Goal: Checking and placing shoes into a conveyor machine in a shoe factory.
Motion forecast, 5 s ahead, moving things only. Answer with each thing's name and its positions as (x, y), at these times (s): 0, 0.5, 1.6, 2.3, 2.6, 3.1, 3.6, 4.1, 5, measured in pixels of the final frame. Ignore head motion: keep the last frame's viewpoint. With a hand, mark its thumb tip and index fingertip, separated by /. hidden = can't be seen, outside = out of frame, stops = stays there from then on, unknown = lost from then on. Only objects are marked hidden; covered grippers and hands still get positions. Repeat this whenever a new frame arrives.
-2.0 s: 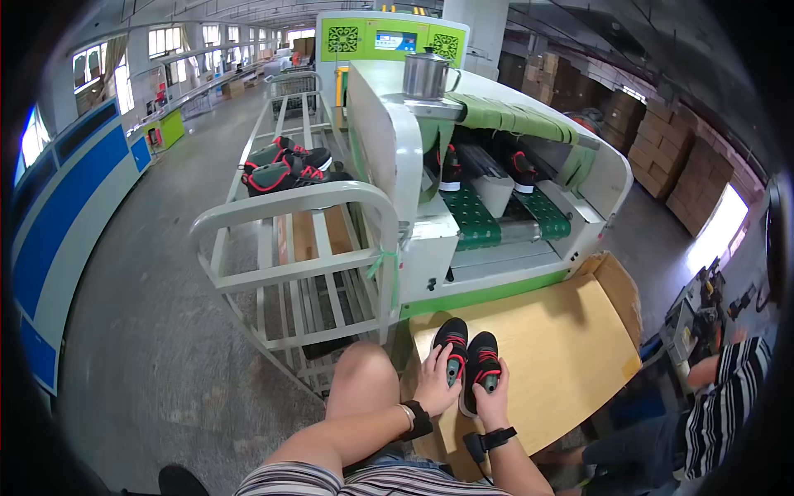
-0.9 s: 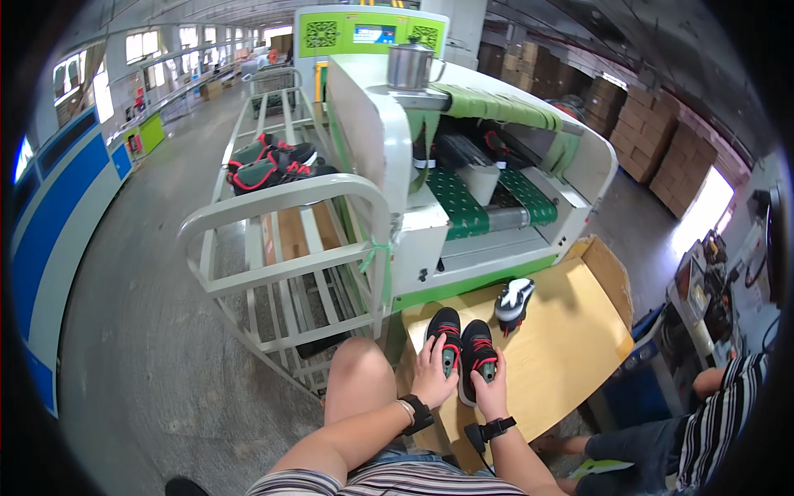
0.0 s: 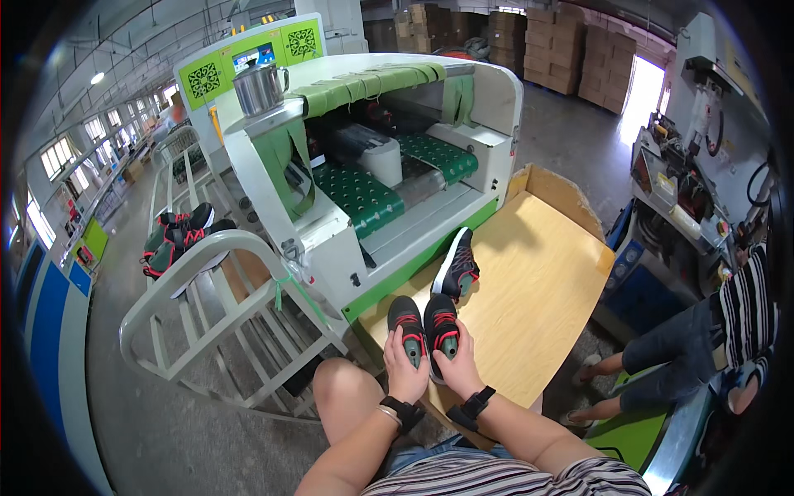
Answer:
black sneaker with red laces: (407, 330) (403, 329) (413, 323) (426, 317) (426, 317) (426, 317) (426, 317) (426, 317) (404, 208)
black sneaker with red laces: (442, 331) (437, 330) (445, 320) (454, 316) (449, 318) (440, 213) (373, 168) (345, 148) (345, 148)
black sneaker with red laces: (457, 265) (457, 265) (457, 265) (457, 265) (445, 258) (494, 169) (440, 144) stops
black sneaker with red laces: hidden hidden hidden (505, 232) (505, 232) (505, 232) (515, 239) (491, 309) (476, 346)
left hand: (424, 358)/(398, 329) (423, 357)/(396, 329) (420, 361)/(396, 330) (460, 357)/(431, 325) (459, 358)/(443, 325) (423, 266)/(392, 226) (372, 183)/(341, 165) (416, 351)/(381, 322) (410, 225)/(374, 188)
right hand: (437, 354)/(460, 321) (438, 354)/(459, 320) (437, 354)/(459, 323) (478, 321)/(478, 319) (451, 271)/(454, 281) (507, 195)/(518, 186) (466, 215)/(495, 193) (501, 332)/(525, 298) (475, 384)/(499, 352)

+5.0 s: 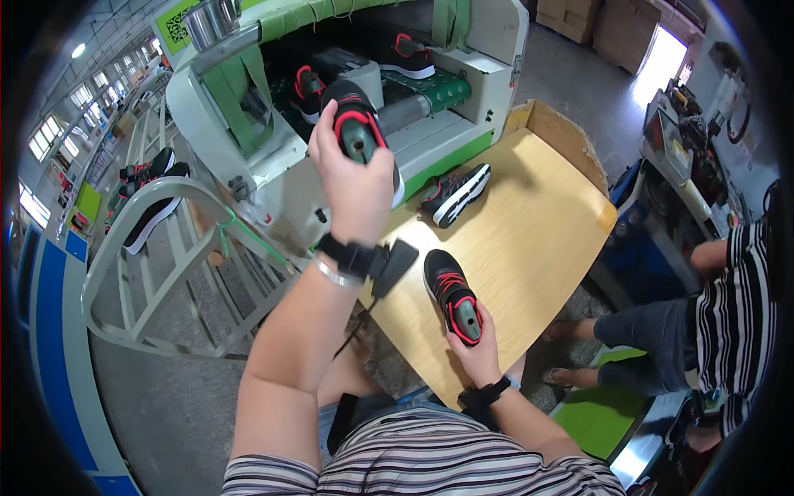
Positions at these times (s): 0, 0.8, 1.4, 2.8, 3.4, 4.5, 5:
black sneaker with red laces: (359, 134) (336, 116) (338, 120) (317, 85) stops
black sneaker with red laces: (453, 295) (435, 63) (401, 52) stops
black sneaker with red laces: (455, 195) (455, 195) (448, 199) (436, 297) stops
black sneaker with red laces: hidden hidden hidden (635, 201) (635, 201) (513, 240) (525, 290)
left hand: (372, 154)/(330, 112) (367, 110)/(343, 83) (342, 97)/(325, 76) unknown
right hand: (450, 336)/(479, 302) (463, 88)/(483, 71) (443, 185)/(452, 181) (419, 307)/(422, 282) (425, 290)/(424, 281) (543, 270)/(546, 253) (512, 297)/(541, 279)

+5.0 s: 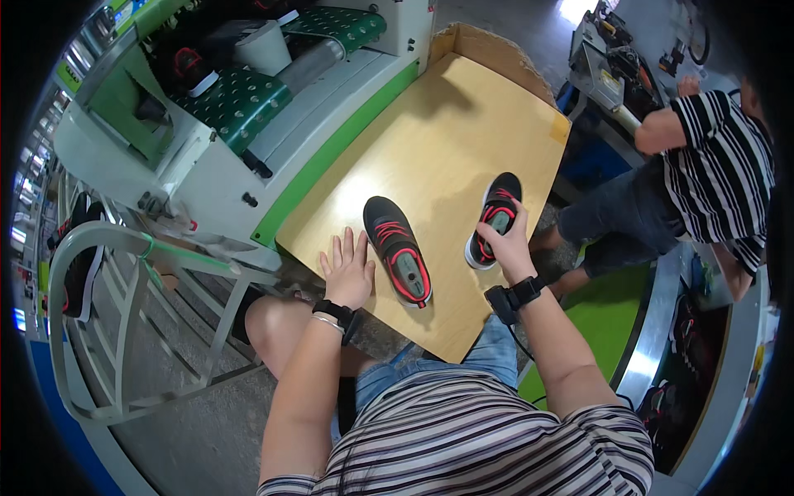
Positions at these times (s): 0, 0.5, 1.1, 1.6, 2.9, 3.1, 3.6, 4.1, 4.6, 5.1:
black sneaker with red laces: (494, 219) (442, 244) (436, 248) hidden (438, 250) stops
black sneaker with red laces: hidden hidden (386, 151) (386, 151) (386, 151) (386, 151) (472, 170) (502, 242) (509, 240) (466, 262)
left hand: (370, 264)/(361, 234) (369, 265)/(358, 235) (367, 248)/(362, 239) (361, 245)/(359, 243) (380, 288)/(347, 240) (384, 286)/(352, 237) unknown
right hand: (481, 229)/(507, 203) (438, 271)/(448, 229) (439, 268)/(448, 227) unknown

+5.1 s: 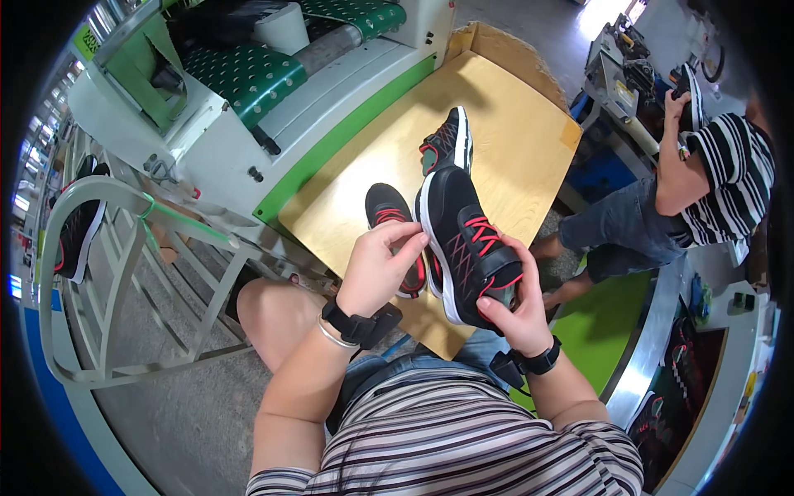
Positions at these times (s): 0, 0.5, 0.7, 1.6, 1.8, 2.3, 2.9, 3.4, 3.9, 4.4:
black sneaker with red laces: (469, 248) (453, 254) (458, 259) (464, 269) (468, 264) (501, 221) (498, 232) (498, 232) (502, 220) (483, 100)
black sneaker with red laces: (448, 141) (448, 141) (448, 141) (448, 141) (448, 141) (448, 141) (445, 139) (432, 167) (253, 71) (194, 46)
left hand: (422, 238)/(422, 231) (407, 253)/(406, 252) (408, 251)/(409, 250) (412, 257)/(416, 262) (413, 261)/(415, 266) (410, 247)/(406, 242) (423, 267)/(415, 219) (395, 174)/(463, 158) (234, 88)/(277, 71) (359, 234)/(327, 197)
right hand: (483, 300)/(504, 236) (472, 312)/(484, 251) (476, 310)/(491, 244) (497, 299)/(486, 247) (493, 300)/(499, 239) (501, 229)/(520, 199) (455, 162)/(449, 130) (477, 243)/(495, 203) (481, 252)/(522, 221) (495, 127)/(519, 100)

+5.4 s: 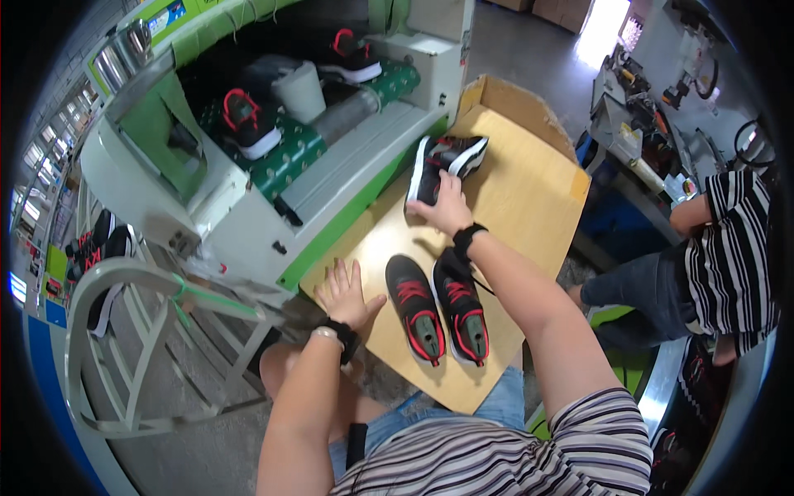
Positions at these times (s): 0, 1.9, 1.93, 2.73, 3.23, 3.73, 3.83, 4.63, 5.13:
black sneaker with red laces: (416, 309) (416, 309) (416, 309) (416, 309) (416, 309) (406, 311) (402, 311) (398, 65) (390, 65)
black sneaker with red laces: (426, 177) (447, 185) (436, 156) (349, 63) stops
black sneaker with red laces: (462, 154) hidden hidden (443, 185) (464, 285) (346, 205) (311, 170) (300, 134) (296, 112)
left hand: (386, 299)/(353, 261) (351, 264)/(333, 243) (362, 287)/(336, 259) (379, 314)/(350, 271) (376, 277)/(340, 249) (289, 196)/(361, 182) (269, 169)/(329, 158) (289, 178)/(325, 169) (284, 191)/(305, 175)
right hand: (407, 207)/(437, 169) (466, 217)/(486, 188) (453, 178)/(472, 148) (437, 219)/(452, 180) (478, 291)/(483, 270) (401, 353)/(423, 302) (399, 353)/(422, 303) (402, 76)/(417, 63) (419, 56)/(422, 58)

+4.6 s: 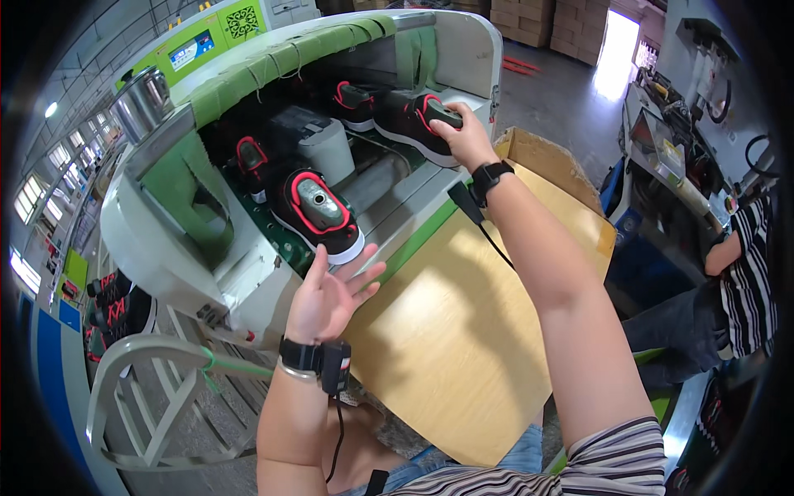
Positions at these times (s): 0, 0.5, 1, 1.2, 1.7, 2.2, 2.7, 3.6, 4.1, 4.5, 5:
black sneaker with red laces: (419, 124) (410, 125) (401, 117) stops
black sneaker with red laces: (316, 215) (256, 170) stops
black sneaker with red laces: hidden hidden (509, 197) (507, 190) (546, 271) (549, 319) (489, 333) (418, 348) (418, 346) (419, 353) (395, 316)
black sneaker with red laces: hidden (469, 254) (469, 254) (469, 254) (469, 254) (473, 255) (401, 356) (377, 372) (377, 372) (377, 372) hidden
black sneaker with red laces: hidden hidden hidden hidden hidden hidden hidden (489, 253) (495, 236) (491, 274) (462, 306)
left hand: (314, 249)/(352, 237) (309, 262)/(331, 243) (430, 367)/(401, 326) (432, 367)/(400, 325) (424, 362)/(395, 320) (449, 274)/(435, 256) (413, 379)/(389, 382) (440, 374)/(414, 343) (438, 375)/(416, 342) (441, 375)/(410, 344) (391, 313)/(352, 265)
right hand: (428, 128)/(442, 112) (443, 105)/(447, 106) (494, 164)/(505, 150) (502, 219)/(517, 186) (552, 298)/(560, 268) (549, 338)/(574, 308) (484, 365)/(504, 325) (474, 377)/(472, 353) (452, 253)/(460, 244) (495, 308)/(515, 269) (472, 334)/(487, 300)

